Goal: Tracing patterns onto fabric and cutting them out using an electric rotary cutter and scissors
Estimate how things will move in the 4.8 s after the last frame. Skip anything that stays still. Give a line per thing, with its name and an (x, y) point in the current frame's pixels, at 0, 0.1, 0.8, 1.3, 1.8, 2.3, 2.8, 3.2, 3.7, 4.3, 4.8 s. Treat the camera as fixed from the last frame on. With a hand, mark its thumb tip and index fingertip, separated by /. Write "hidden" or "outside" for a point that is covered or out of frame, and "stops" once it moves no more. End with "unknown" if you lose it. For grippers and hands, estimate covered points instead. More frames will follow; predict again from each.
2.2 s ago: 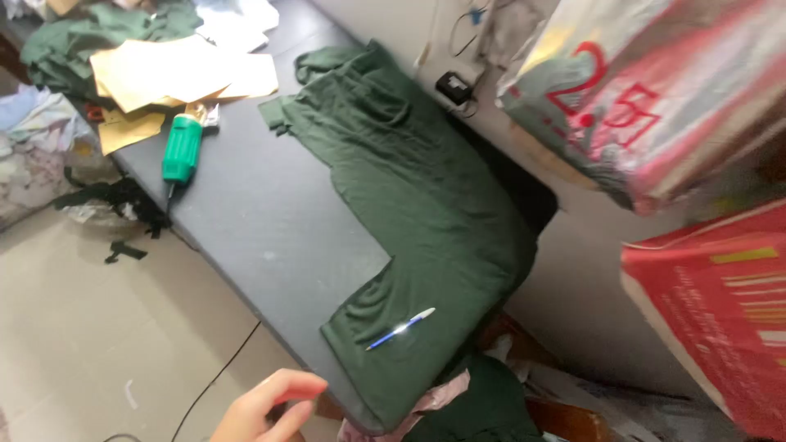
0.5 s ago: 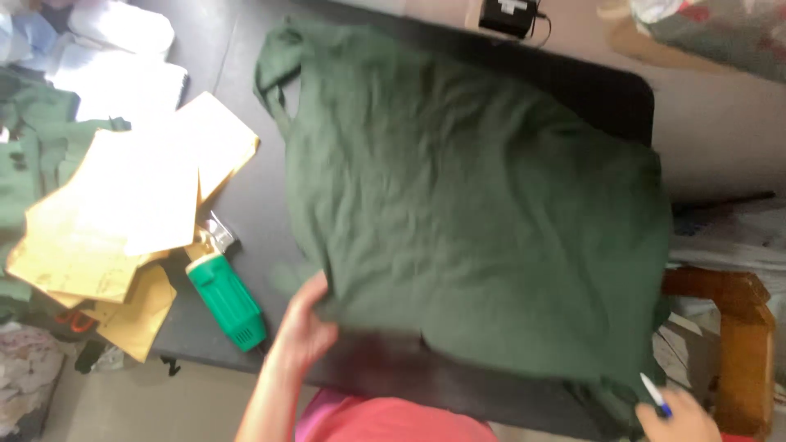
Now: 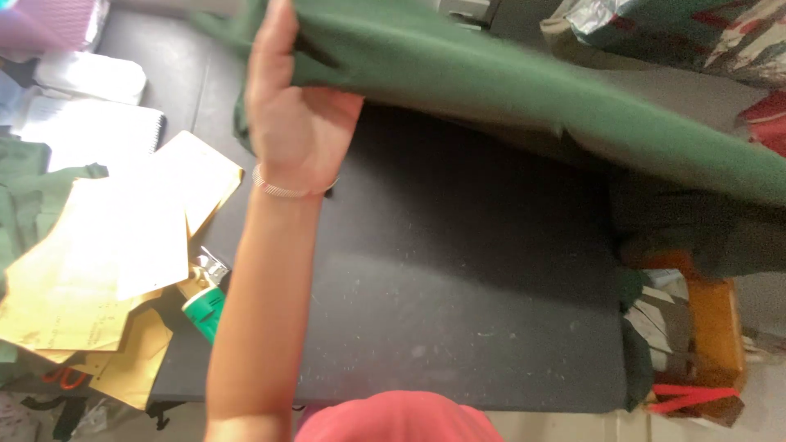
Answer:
dark green fabric sheet: (504, 86) (492, 106) (466, 232) (465, 238) (457, 226) (461, 172) (443, 153) (449, 164) (446, 210) (406, 235) (406, 235)
blue pen with white cap: (654, 391) (656, 397) (670, 441) (616, 406) (627, 161) (630, 99) (577, 83) (584, 292) (552, 361) (495, 358) (315, 381)
left hand: (287, 7)/outside (253, 62)/(296, 27) (332, 328)/(320, 327) (339, 271)/(331, 250) (352, 78)/(321, 68) (312, 69)/(300, 62) (317, 78)/(309, 61) (327, 275)/(291, 262) (305, 301)/(285, 295) (429, 280)/(429, 251) (217, 289)/(220, 268)

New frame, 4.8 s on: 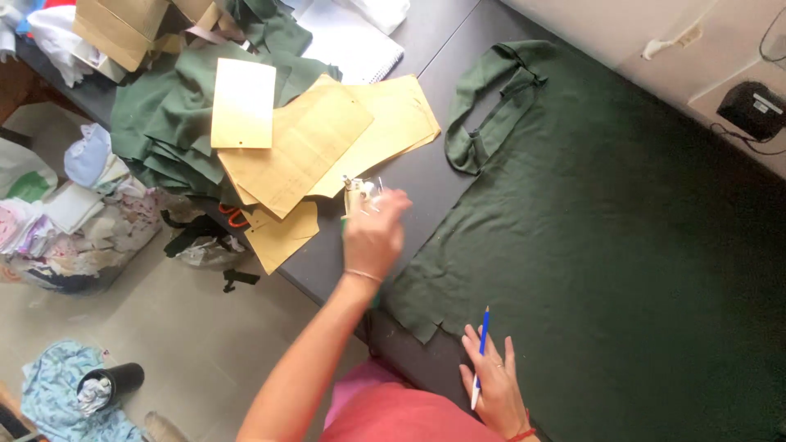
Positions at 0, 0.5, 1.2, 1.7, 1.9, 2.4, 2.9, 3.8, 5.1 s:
blue pen with white cap: (480, 356) (572, 365) (616, 387) (659, 405) (659, 400) (645, 385) stops
tan paper trouser pattern with straight side: hidden (370, 138) (375, 148) (534, 338) (534, 332) (528, 322) (522, 318) stops
tan paper trouser pattern with pocket notch: (381, 125) (361, 100) (330, 124) stops
left hand: (391, 220)/(406, 204) (323, 134)/(323, 130) (362, 161)/(384, 154) (487, 338)/(504, 339) (488, 332)/(505, 328) (466, 330)/(494, 305) (487, 319)/(487, 275) (490, 312)/(490, 269) (436, 248)/(426, 244)
right hand: (464, 365)/(467, 335) (549, 369)/(553, 342) (589, 382)/(598, 358) (660, 399)/(647, 376) (620, 389)/(653, 375) (613, 376)/(641, 362) stops

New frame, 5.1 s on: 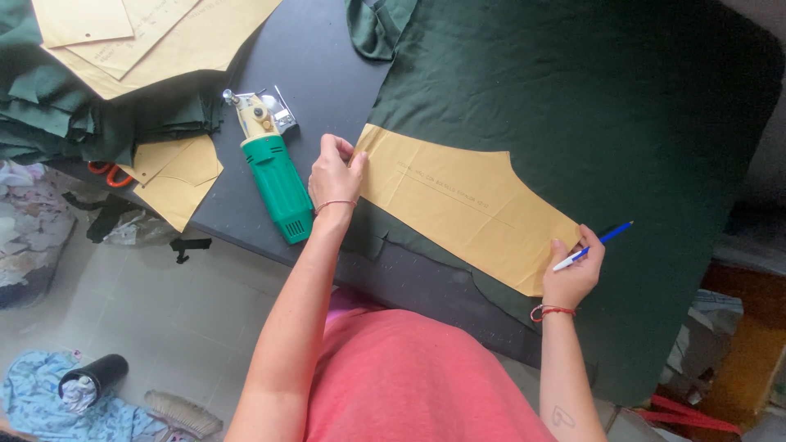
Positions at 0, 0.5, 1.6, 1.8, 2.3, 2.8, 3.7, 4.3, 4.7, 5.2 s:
blue pen with white cap: (593, 246) (592, 246) (422, 130) (473, 145) (555, 168) (574, 227) (550, 314) (563, 271) (393, 184) (512, 257)
left hand: (362, 157)/(349, 155) (428, 199)/(420, 170) (419, 191)/(399, 137) (421, 195)/(406, 136) (450, 186)/(463, 163) (503, 241)/(509, 169) (553, 258)/(574, 235) (437, 204)/(439, 206) (357, 181)/(361, 184) (349, 179)/(364, 188)
right hand: (559, 240)/(586, 228) (559, 241)/(584, 229) (401, 124)/(403, 118) (452, 137)/(455, 133) (535, 153)/(536, 149) (561, 210)/(560, 204) (551, 298)/(557, 287) (527, 249)/(537, 243) (372, 195)/(369, 188) (486, 259)/(483, 254)

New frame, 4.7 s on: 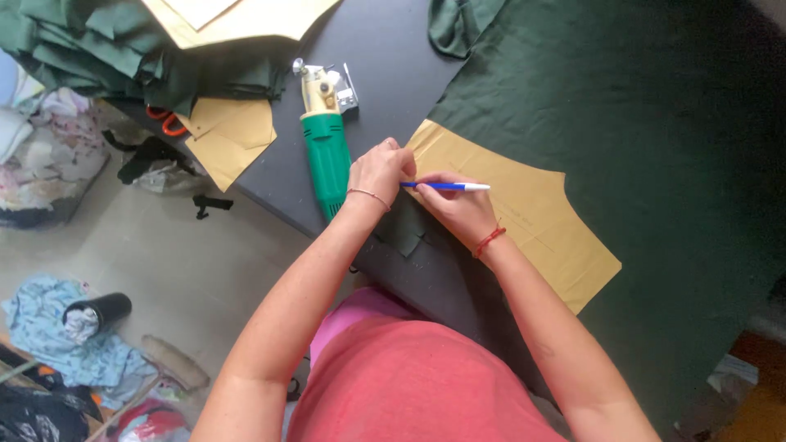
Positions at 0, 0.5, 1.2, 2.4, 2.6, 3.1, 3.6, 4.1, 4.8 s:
blue pen with white cap: (445, 185) (549, 283) (641, 340) (680, 191) (693, 197) (698, 199) (695, 194) (685, 190) (682, 185)
tan paper trouser pattern with pocket notch: (258, 18) (258, 18) (258, 18) (565, 124) (569, 125) (575, 133) (573, 129) (565, 128) (565, 124)
left hand: (403, 174)/(407, 178) (397, 171)/(410, 183) (398, 179)/(412, 175) (542, 112)/(521, 126) (542, 110)/(518, 127) (549, 131)/(561, 94) (541, 137)/(547, 78) (436, 5)/outside (484, 71)/(474, 49)
right hand: (421, 192)/(418, 184) (521, 279)/(518, 273) (617, 328)/(605, 341) (683, 166)/(668, 175) (656, 183)/(671, 186) (653, 195)/(670, 194) (657, 196)/(678, 193) (649, 193)/(666, 189) (647, 188)/(665, 186)

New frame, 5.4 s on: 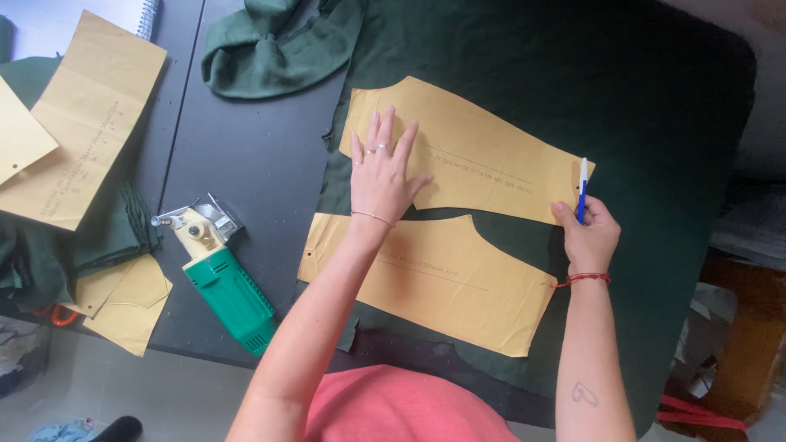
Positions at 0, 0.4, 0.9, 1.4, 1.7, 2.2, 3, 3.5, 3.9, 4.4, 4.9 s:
blue pen with white cap: (582, 193) (591, 188) (593, 187) (594, 187) (591, 187) (622, 204) (637, 239) (456, 87) (557, 135) (592, 146) (393, 87)
left hand: (422, 175)/(408, 126) (432, 185)/(404, 129) (433, 185)/(404, 130) (432, 187)/(404, 132) (428, 186)/(410, 132) (555, 208)/(571, 164) (521, 180)/(536, 151) (440, 151)/(422, 106) (441, 152)/(424, 104) (415, 159)/(393, 118) (398, 160)/(370, 118)
right hand: (554, 203)/(569, 195) (558, 196)/(576, 192) (560, 194)/(576, 191) (561, 194)/(577, 191) (563, 199)/(587, 191) (610, 182)/(621, 173) (604, 204)/(611, 200) (426, 81)/(423, 74) (521, 125)/(520, 117) (547, 129)/(545, 123) (363, 92)/(359, 85)

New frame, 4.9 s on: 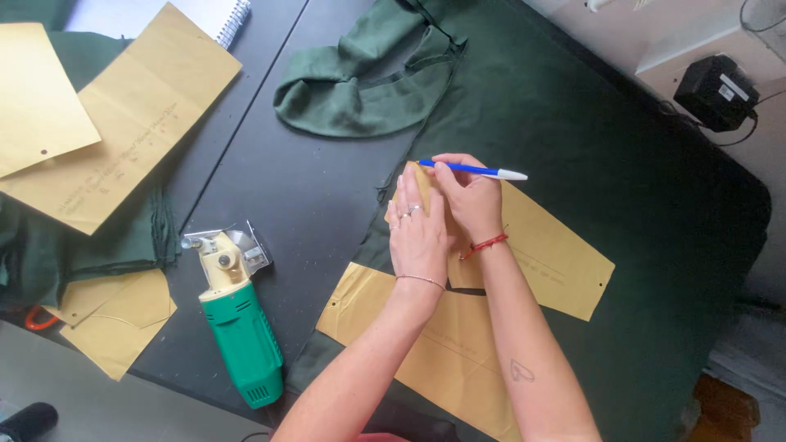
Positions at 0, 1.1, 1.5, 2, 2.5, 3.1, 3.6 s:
blue pen with white cap: (472, 169) (440, 156) (497, 206) (480, 268) (527, 292) (644, 322) (643, 344)
left hand: (448, 231)/(433, 186) (456, 243)/(432, 199) (411, 208)/(421, 203) (398, 209)/(422, 204) (454, 238)/(460, 227) (479, 283)/(479, 227) (439, 319)/(442, 276)
right hand: (440, 166)/(437, 158) (411, 178)/(409, 172) (451, 194)/(455, 191) (445, 261)/(444, 254) (491, 292)/(489, 282) (602, 323)/(602, 314) (625, 340)/(650, 351)

